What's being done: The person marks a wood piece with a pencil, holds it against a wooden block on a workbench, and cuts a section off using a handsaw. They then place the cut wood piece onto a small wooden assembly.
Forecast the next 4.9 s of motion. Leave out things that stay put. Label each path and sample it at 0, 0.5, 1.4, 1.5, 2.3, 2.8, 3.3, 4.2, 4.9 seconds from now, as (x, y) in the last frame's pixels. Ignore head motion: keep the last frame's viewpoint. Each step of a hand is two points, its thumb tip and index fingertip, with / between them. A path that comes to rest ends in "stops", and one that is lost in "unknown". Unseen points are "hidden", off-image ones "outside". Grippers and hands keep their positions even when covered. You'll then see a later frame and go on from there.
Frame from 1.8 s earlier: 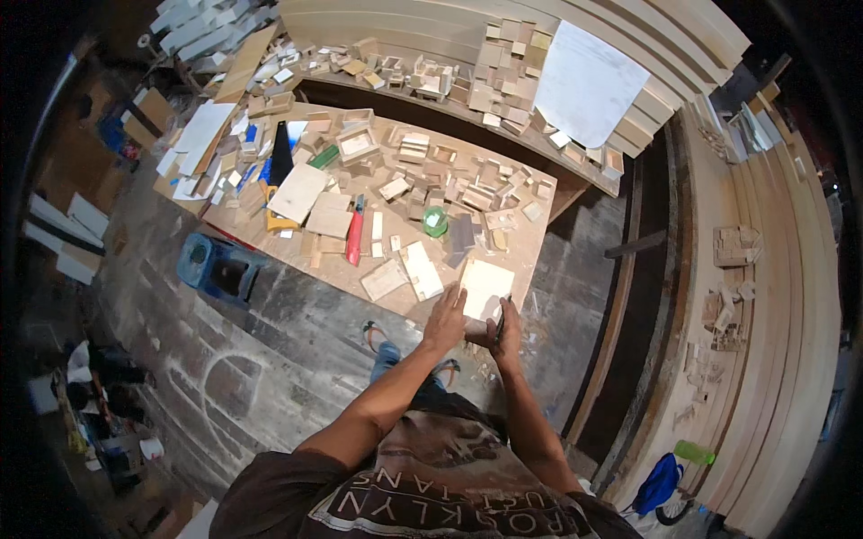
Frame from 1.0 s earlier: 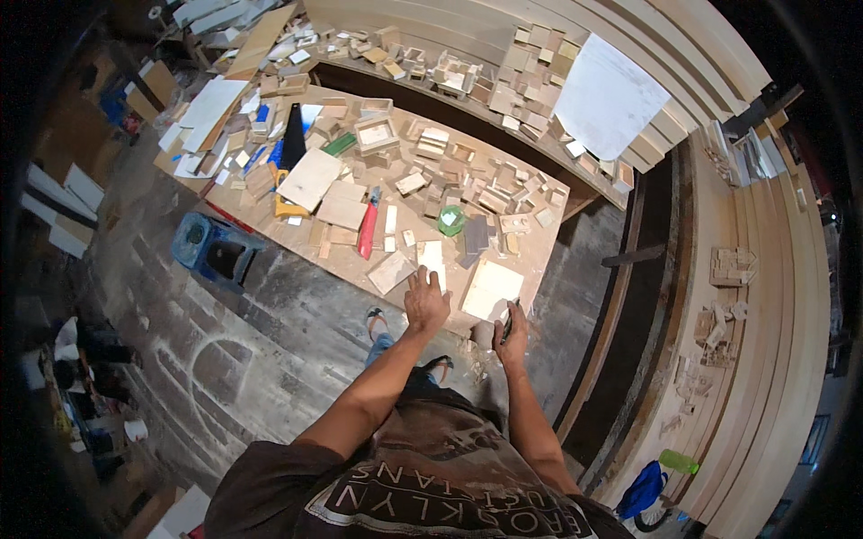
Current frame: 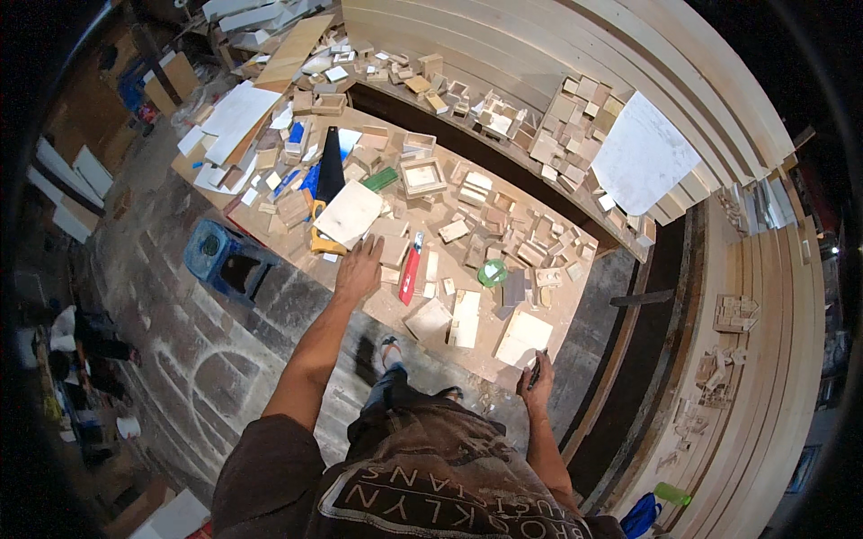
black pen: (534, 372) (535, 370) (552, 407) (564, 403) (593, 417) (594, 421) (558, 360) (542, 364) (534, 366)
square plywood piece: (523, 340) (523, 340) (517, 345) (520, 334) (515, 327) (519, 334) (458, 323) (389, 281) (384, 270)
notched plywood piece: (387, 240) (377, 222) (532, 373) (546, 371) (563, 390) (564, 395) (533, 373) (520, 349) (517, 341)
left hand: (376, 265)/(379, 237) (375, 237)/(374, 230) (489, 378)/(501, 353) (498, 370)/(514, 342) (509, 370)/(529, 350) (506, 369)/(541, 333) (450, 356)/(462, 303) (382, 311)/(391, 258) (372, 304)/(378, 248)
right hand: (527, 368)/(538, 352) (527, 369)/(538, 353) (543, 394)/(548, 384) (554, 393)/(561, 383) (583, 402)/(586, 396) (585, 407)/(587, 400) (552, 358)/(549, 352) (513, 373)/(539, 356) (505, 370)/(531, 356)

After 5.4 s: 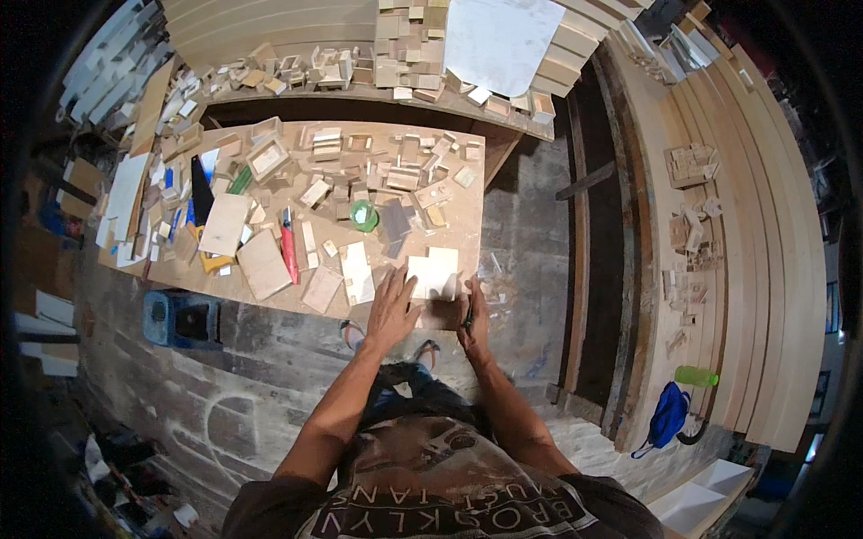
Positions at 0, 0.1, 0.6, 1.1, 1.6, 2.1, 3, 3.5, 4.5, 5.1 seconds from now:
black pen: (469, 313) (473, 309) (465, 282) (463, 299) (463, 298) (462, 288) (461, 290) (463, 295) (467, 309) (473, 313)
left hand: (420, 308)/(413, 283) (420, 303)/(411, 276) (428, 302)/(421, 268) stops
right hand: (462, 296)/(473, 276) (465, 296)/(469, 279) (452, 270)/(451, 266) (450, 285)/(452, 286) (449, 286)/(451, 287) (449, 277)/(450, 277) (446, 279)/(447, 280) (446, 285)/(448, 286) (451, 296)/(454, 297) (457, 298)/(459, 300)

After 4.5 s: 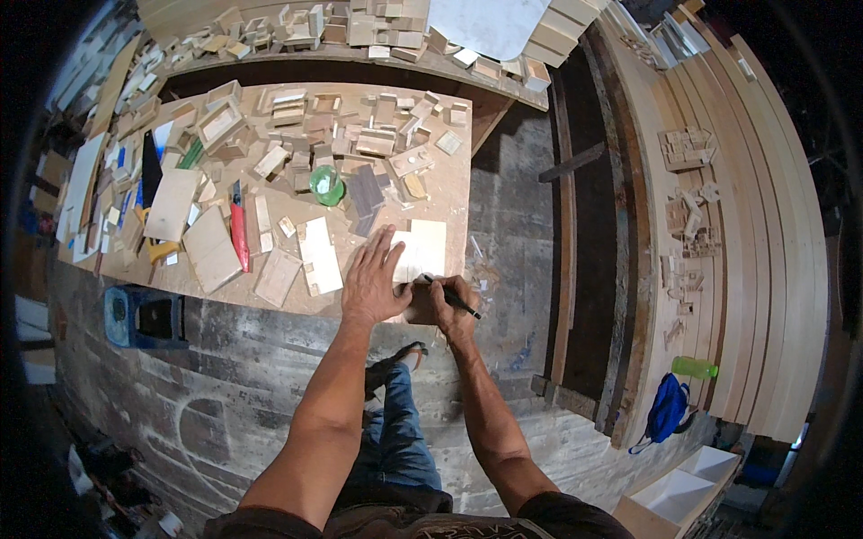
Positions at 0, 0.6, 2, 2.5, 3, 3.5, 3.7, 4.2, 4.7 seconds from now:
black pen: (453, 298) (461, 303) (466, 271) (466, 271) (467, 275) (467, 282) (467, 285) (467, 293) (469, 306)
right hand: (434, 283)/(438, 284) (442, 285)/(443, 287) (448, 255)/(447, 256) (449, 256)/(447, 258) (450, 260)/(449, 264) (452, 265)/(451, 270) (452, 268)/(451, 273) (450, 275)/(450, 279) (448, 287)/(451, 290)

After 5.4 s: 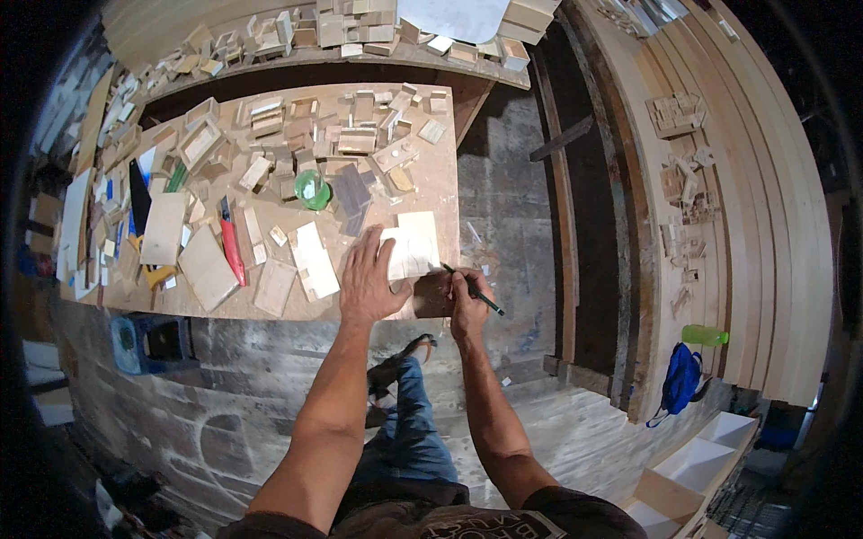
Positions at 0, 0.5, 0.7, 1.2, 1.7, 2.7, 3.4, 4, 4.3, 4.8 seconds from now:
black pen: (475, 290) (471, 295) (473, 282) (468, 276) (452, 253) (447, 255) (448, 252) (473, 248) (482, 274) (472, 271)
right hand: (456, 274)/(453, 270) (451, 275)/(451, 274) (453, 265)/(453, 264) (450, 259)/(450, 256) (426, 241)/(429, 245) (422, 251)/(427, 257) (422, 254)/(428, 257) (449, 240)/(450, 247) (465, 253)/(461, 251) (459, 253)/(456, 248)

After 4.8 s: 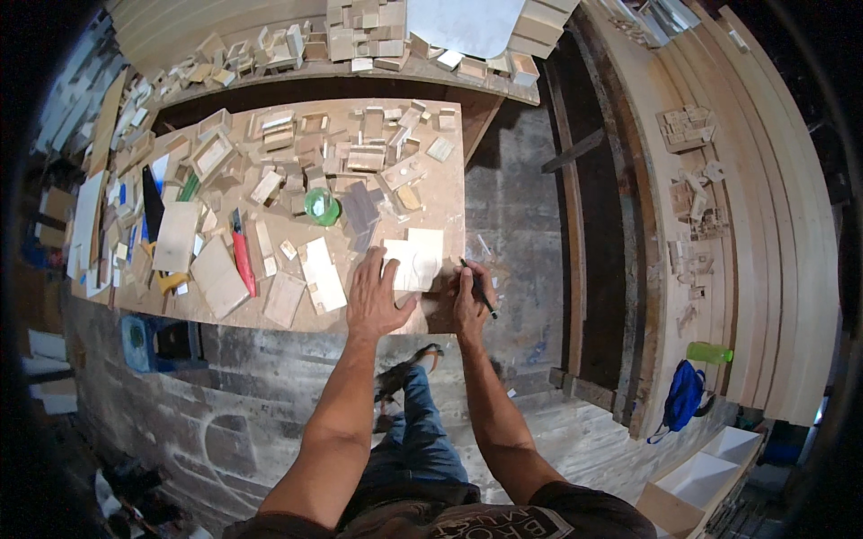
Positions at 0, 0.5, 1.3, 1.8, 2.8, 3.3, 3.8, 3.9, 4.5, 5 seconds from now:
black pen: (479, 288) (467, 292) (452, 270) (449, 267) (363, 284) (309, 295) (271, 262) (261, 260) (318, 235) (458, 295)
square plywood piece: (218, 276) (218, 276) (218, 276) (218, 276) (218, 276) (220, 278) (159, 260) (152, 258) (216, 226) (403, 268)
notched plywood piece: (413, 260) (409, 259) (416, 257) (418, 250) (384, 273) (267, 258) (236, 244) (231, 244) (218, 240) (218, 240)
rectangular plywood panel with rounded corners: (175, 237) (175, 237) (175, 237) (175, 237) (184, 186) (182, 207) stops
left hand: (410, 297)/(395, 264) (410, 297)/(393, 265) (409, 290)/(395, 257) (325, 305)/(325, 305) (162, 234)/(173, 230) (243, 283)/(224, 252) (166, 269)/(175, 261) (162, 274)/(167, 261) (217, 281)/(217, 249) (383, 287)/(384, 265)
right hand: (466, 270)/(464, 265) (462, 268)/(461, 257) (436, 265)/(441, 232) (424, 289)/(450, 227) (382, 320)/(429, 261) (286, 301)/(303, 228) (260, 280)/(264, 211) (253, 279)/(253, 211) (273, 226)/(278, 213) (438, 274)/(452, 256)

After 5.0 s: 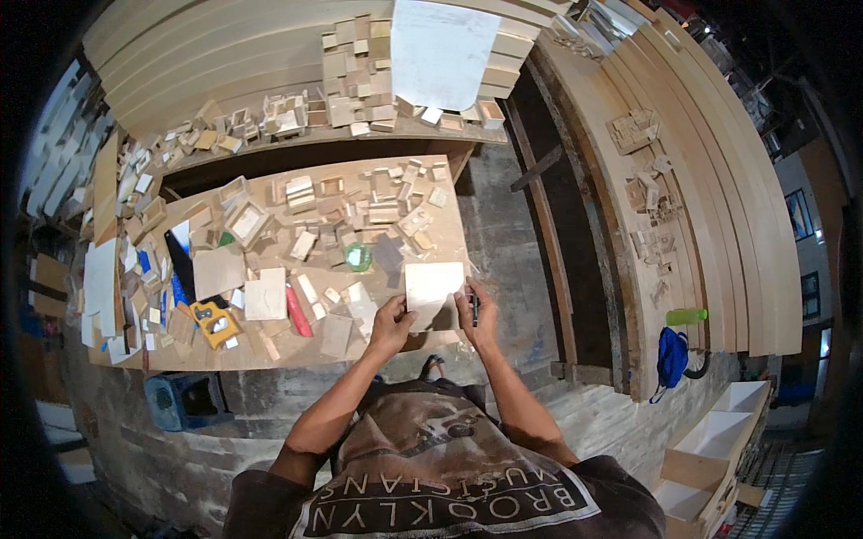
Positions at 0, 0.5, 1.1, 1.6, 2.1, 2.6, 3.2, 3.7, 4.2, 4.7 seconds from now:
black pen: (475, 309) (466, 311) (465, 295) (458, 295) (457, 295) (456, 295) (455, 296) (454, 299) stops
left hand: (415, 313)/(411, 296) (429, 313)/(415, 302) (436, 313)/(419, 291) (433, 321)/(420, 291) (430, 322)/(422, 290) (428, 315)/(421, 291) stops
right hand: (458, 295)/(464, 280) (459, 303)/(462, 282) (449, 290)/(449, 288) (443, 288)/(444, 290) (441, 289)/(443, 291) (443, 290)/(443, 290) (441, 290)/(442, 289) (439, 294)/(440, 293) (442, 292)/(446, 295) (444, 290)/(449, 295)

